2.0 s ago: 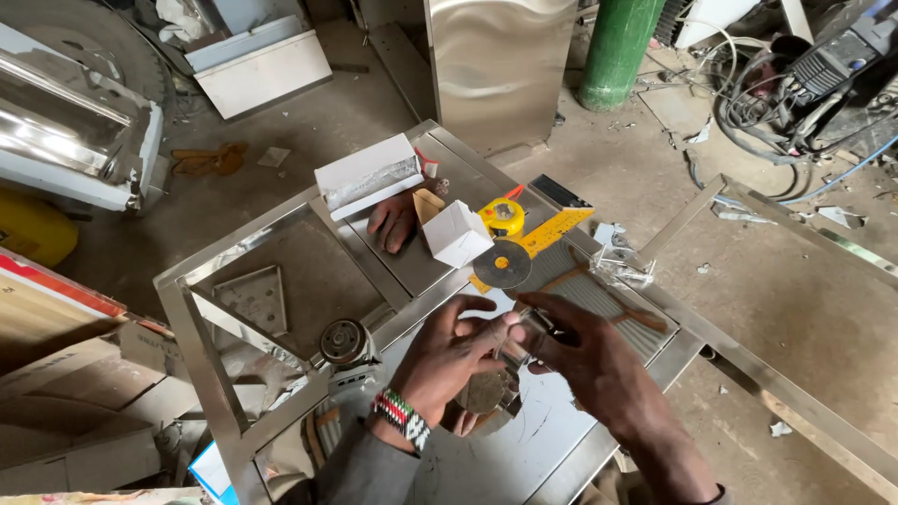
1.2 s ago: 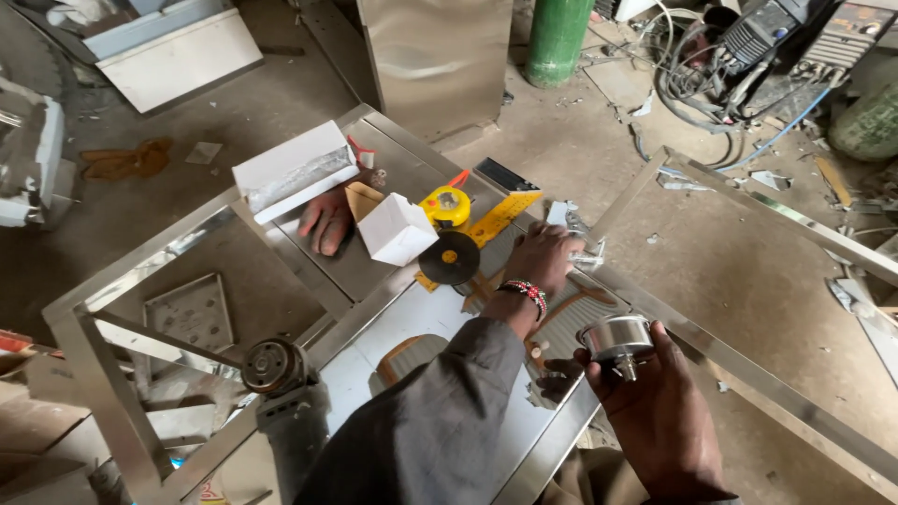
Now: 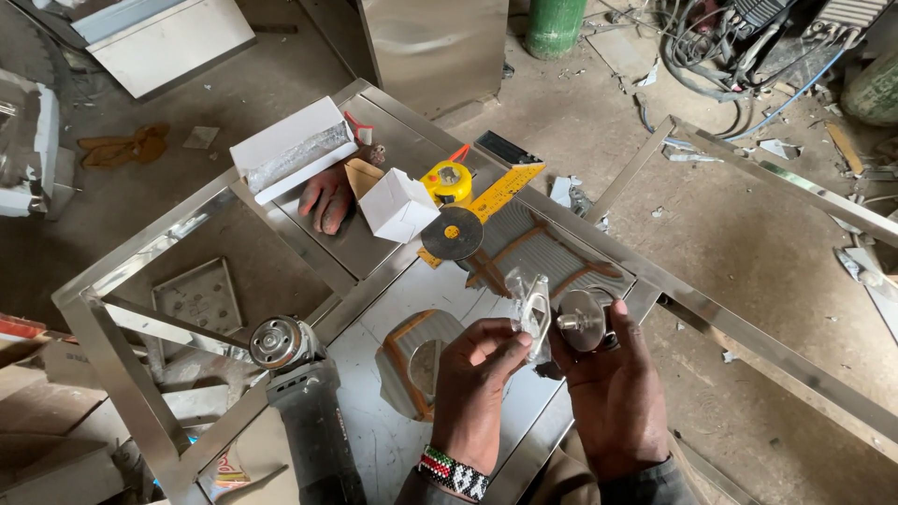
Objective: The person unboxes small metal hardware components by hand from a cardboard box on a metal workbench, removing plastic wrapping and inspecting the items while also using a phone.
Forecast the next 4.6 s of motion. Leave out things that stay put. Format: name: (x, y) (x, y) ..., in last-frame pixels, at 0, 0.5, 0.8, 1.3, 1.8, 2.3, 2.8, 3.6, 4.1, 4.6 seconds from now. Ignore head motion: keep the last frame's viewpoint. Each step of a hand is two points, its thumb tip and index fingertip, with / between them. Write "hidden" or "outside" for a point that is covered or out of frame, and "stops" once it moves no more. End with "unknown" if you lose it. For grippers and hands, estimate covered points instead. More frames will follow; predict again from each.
round steel pressure gauge: (581, 321) (560, 328) (557, 324) (556, 318) (563, 305) (577, 304) (538, 266) (506, 338) (492, 341) (491, 331)
small white cardboard box: (397, 205) (397, 205) (397, 205) (397, 205) (397, 205) (402, 203) (468, 285) (472, 292) (477, 289) (476, 279)
metal mounting bracket: (535, 314) (550, 319) (546, 308) (553, 307) (564, 288) (578, 298) (538, 252) (511, 331) (496, 342) (496, 334)
clear plastic wrapper: (521, 292) (516, 297) (517, 293) (523, 294) (479, 249) hidden hidden (434, 382) stops
left hand: (529, 338)/(526, 335) (530, 332)/(536, 334) (533, 325)/(534, 310) (535, 318)/(545, 289) (449, 206)/(433, 220) (417, 211)/(376, 204) (487, 326)/(434, 268) (436, 286)/(449, 258) (435, 304)/(435, 282) (444, 302)/(440, 272)
right hand: (618, 305)/(599, 307) (603, 306)/(564, 318) (596, 304)/(543, 307) (593, 301)/(545, 289) (603, 297)/(545, 294) (634, 285)/(559, 273) (557, 267)/(548, 258) (524, 324)/(506, 320) (517, 331)/(494, 327) (511, 316)/(475, 287)

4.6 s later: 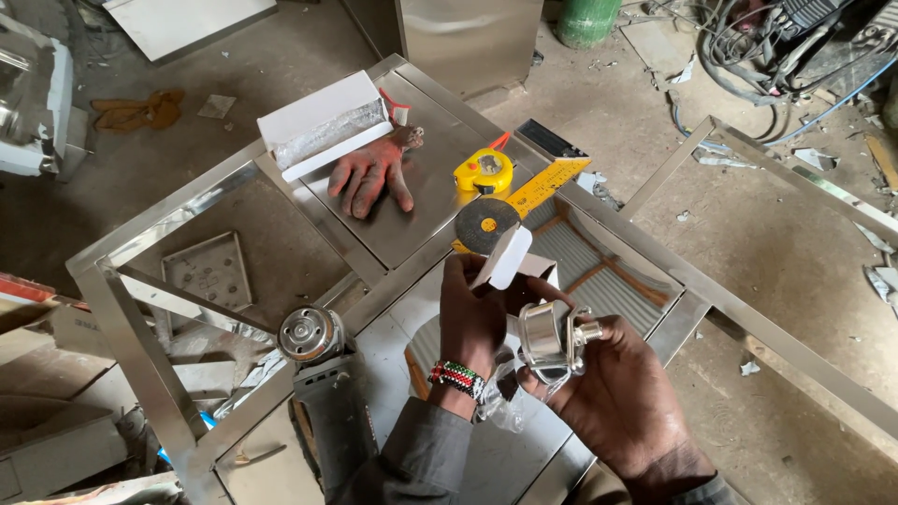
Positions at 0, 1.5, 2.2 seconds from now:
round steel pressure gauge: (549, 337) (518, 286) (522, 277)
metal mounting bracket: (571, 345) (523, 283) (521, 272)
left hand: (490, 300)/(487, 268) (485, 305)/(501, 257) (473, 269)/(480, 280)
right hand: (575, 324)/(530, 287) (532, 290)/(547, 260) (523, 293)/(545, 316)

